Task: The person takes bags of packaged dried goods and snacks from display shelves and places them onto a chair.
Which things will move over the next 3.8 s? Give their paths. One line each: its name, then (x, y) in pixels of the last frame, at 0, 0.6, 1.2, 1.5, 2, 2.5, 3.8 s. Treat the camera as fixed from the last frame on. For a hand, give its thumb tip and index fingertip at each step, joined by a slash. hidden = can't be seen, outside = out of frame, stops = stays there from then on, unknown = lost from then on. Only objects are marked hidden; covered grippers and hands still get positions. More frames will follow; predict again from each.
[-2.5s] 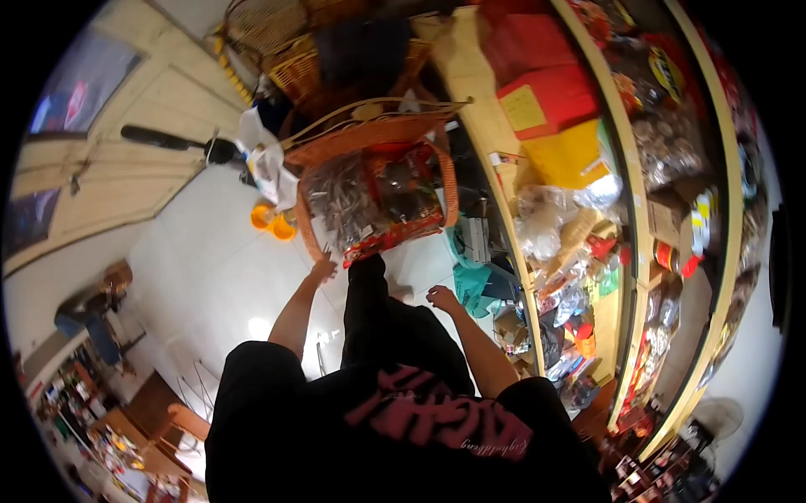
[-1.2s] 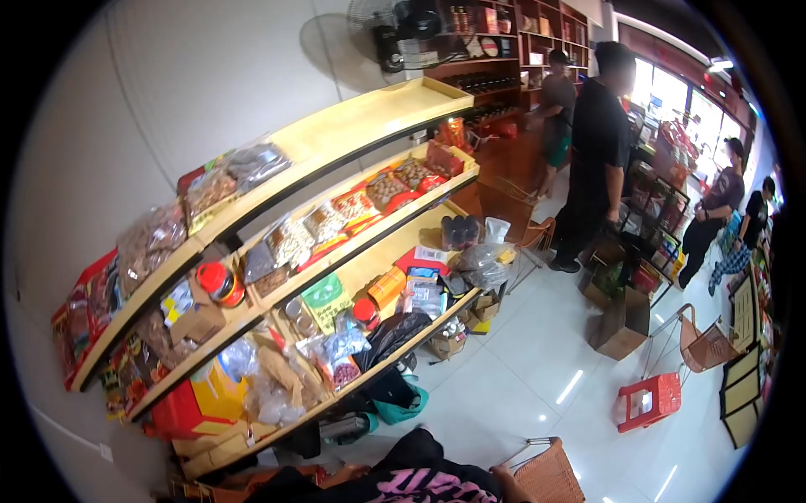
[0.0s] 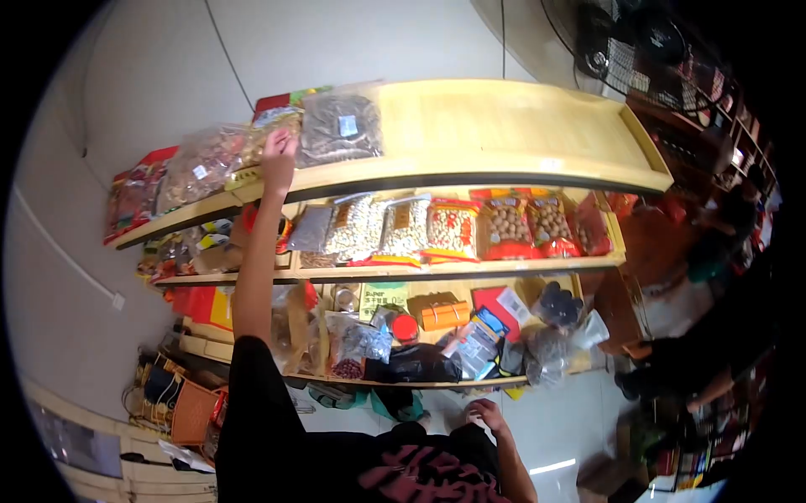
clear zip bag of dark dried goods: (340, 126) (363, 121) (457, 114) (465, 115) (468, 101) (476, 88) (505, 191)
left hand: (294, 132)/(286, 126) (354, 117)/(333, 126) (424, 103)/(420, 114) (452, 105)/(433, 110) (456, 116)/(438, 107) (463, 116)/(451, 95) (456, 217)/(444, 175)
right hand: (474, 401)/(470, 401) (489, 169)/(485, 165) (499, 109)/(503, 124) (499, 110)/(502, 129) (501, 114)/(507, 117) (500, 121)/(515, 104) (510, 229)/(515, 204)

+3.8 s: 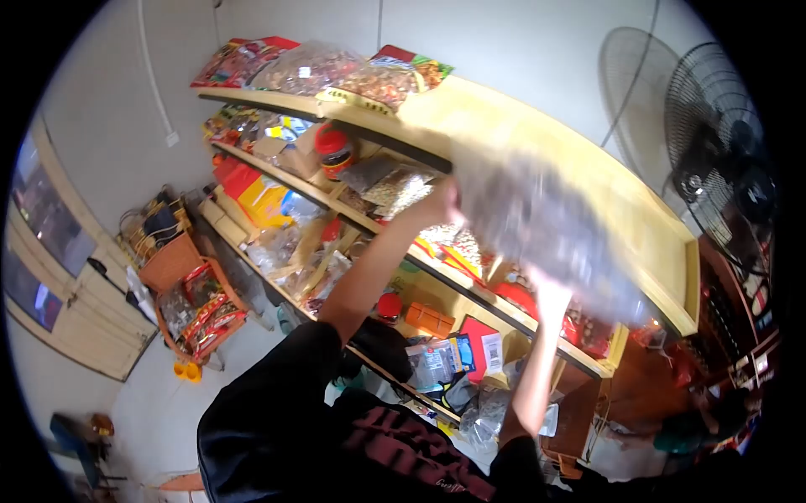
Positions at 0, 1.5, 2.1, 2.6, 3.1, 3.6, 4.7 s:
clear zip bag of dark dried goods: (542, 233) (211, 337) (185, 355) (188, 300) (187, 279) hidden (198, 287)
left hand: (481, 219)/(494, 181) (206, 376)/(203, 356) (184, 368)/(191, 368) (190, 313)/(195, 318) (194, 299)/(190, 303) (222, 332)/(226, 336) (232, 382)/(235, 384)
right hand: (526, 268)/(544, 251) (237, 371)/(235, 347) (201, 358)/(205, 346) (193, 298)/(200, 297) (198, 288)/(205, 280) (279, 309)/(286, 311) (313, 440)/(317, 440)

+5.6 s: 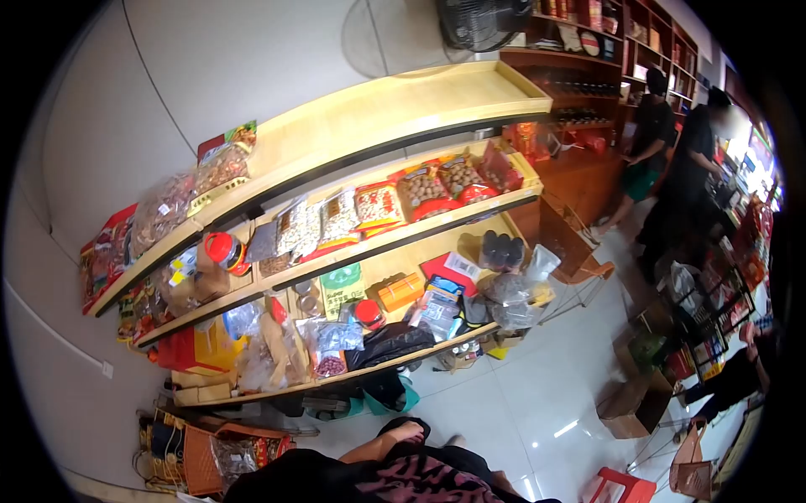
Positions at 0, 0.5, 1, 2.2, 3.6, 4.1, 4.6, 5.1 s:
red and green printed bag of dried mushrooms: (223, 163) (223, 163) (223, 167) (279, 131) (393, 232) (451, 325) (373, 349) (281, 435)
left hand: (425, 425)/(426, 429) (339, 331)/(348, 334) (204, 172)/(202, 176) (264, 137)/(255, 130) (378, 254)/(382, 233) (426, 350)/(432, 340) (388, 394)/(381, 383) (294, 458)/(291, 452)
right hand: (485, 474)/(487, 473) (418, 307)/(415, 311) (279, 139)/(292, 131) (287, 127)/(307, 118) (412, 260)/(426, 215) (451, 364)/(461, 352) (417, 371)/(404, 363) (309, 438)/(305, 432)

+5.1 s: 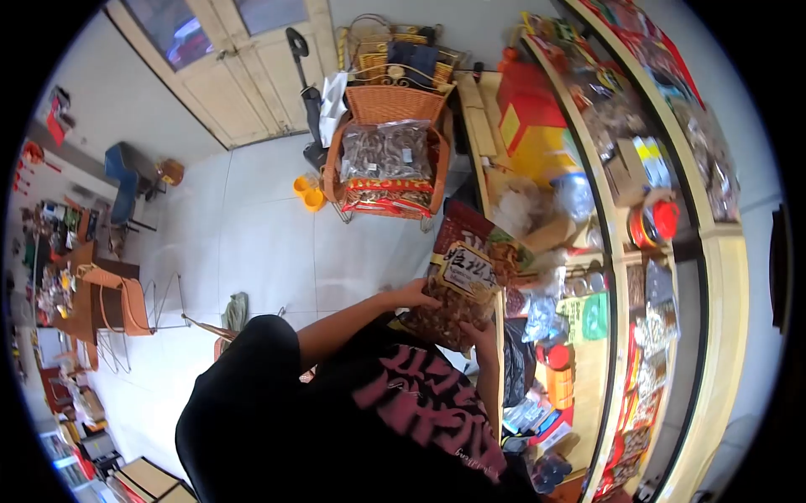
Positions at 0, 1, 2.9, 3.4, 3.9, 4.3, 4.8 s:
red and green printed bag of dried mushrooms: (463, 277) (377, 150) (388, 153) (448, 266) (476, 377) (583, 383) (735, 346)
left hand: (437, 300)/(441, 285) (368, 157)/(364, 160) (359, 180)/(369, 175) (429, 246)/(437, 248) (467, 352)/(486, 349) (577, 363)/(592, 346) (750, 318)/(753, 305)
right hand: (460, 321)/(465, 309) (385, 154)/(401, 152) (392, 168)/(404, 165) (424, 282)/(435, 293) (450, 398)/(454, 402) (557, 421)/(567, 426) (723, 370)/(739, 386)

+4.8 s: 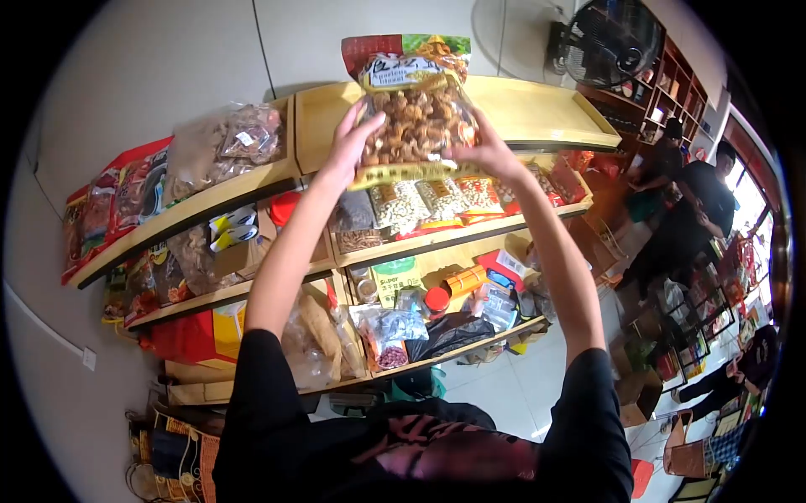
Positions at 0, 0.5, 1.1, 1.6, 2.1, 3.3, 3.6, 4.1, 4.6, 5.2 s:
red and green printed bag of dried mushrooms: (412, 111) (347, 107) (343, 104) (348, 100) (342, 106) stops
left hand: (385, 111)/(368, 98) (343, 100)/(336, 97) (369, 104)/(365, 87) (369, 107)/(367, 93) (382, 127)/(385, 111) (383, 485)/(381, 485) outside outside outside (274, 480)/(276, 485)
right hand: (448, 149)/(460, 105) (380, 111)/(402, 95) (371, 114)/(381, 102) (378, 113)/(390, 101) (529, 201)/(545, 157) outside (321, 502)/(311, 501) (391, 404)/(394, 403) (278, 457)/(278, 454) (257, 460)/(259, 444)

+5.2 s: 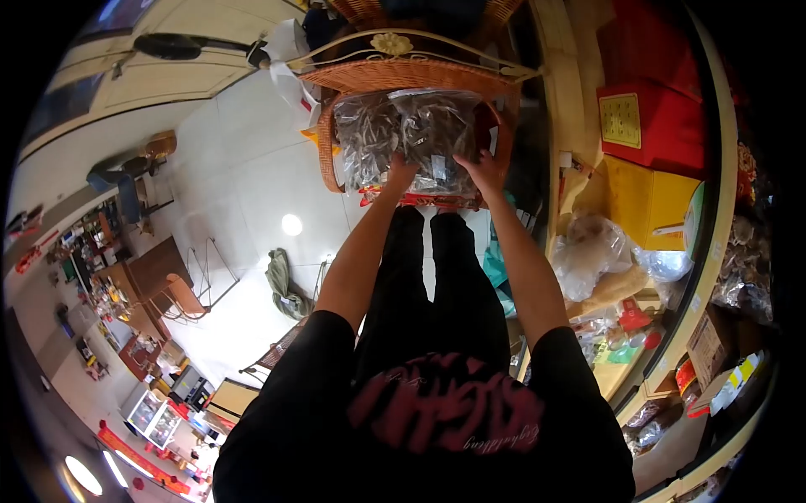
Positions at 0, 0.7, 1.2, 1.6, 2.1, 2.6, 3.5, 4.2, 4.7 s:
clear zip bag of dark dried goods: (436, 138) (442, 158) (429, 202) (475, 297) (496, 421) (519, 464) outside outside outside
left hand: (416, 157)/(404, 148) (413, 175)/(413, 168) (387, 207)/(401, 209) (440, 274)/(461, 275) (485, 413)/(493, 403) (515, 453)/(525, 441) outside outside outside
right hand: (456, 152)/(480, 144) (451, 170)/(478, 163) (432, 234)/(475, 219) (472, 343)/(495, 325) (482, 441)/(494, 420) (490, 477)/(503, 469) outside outside outside

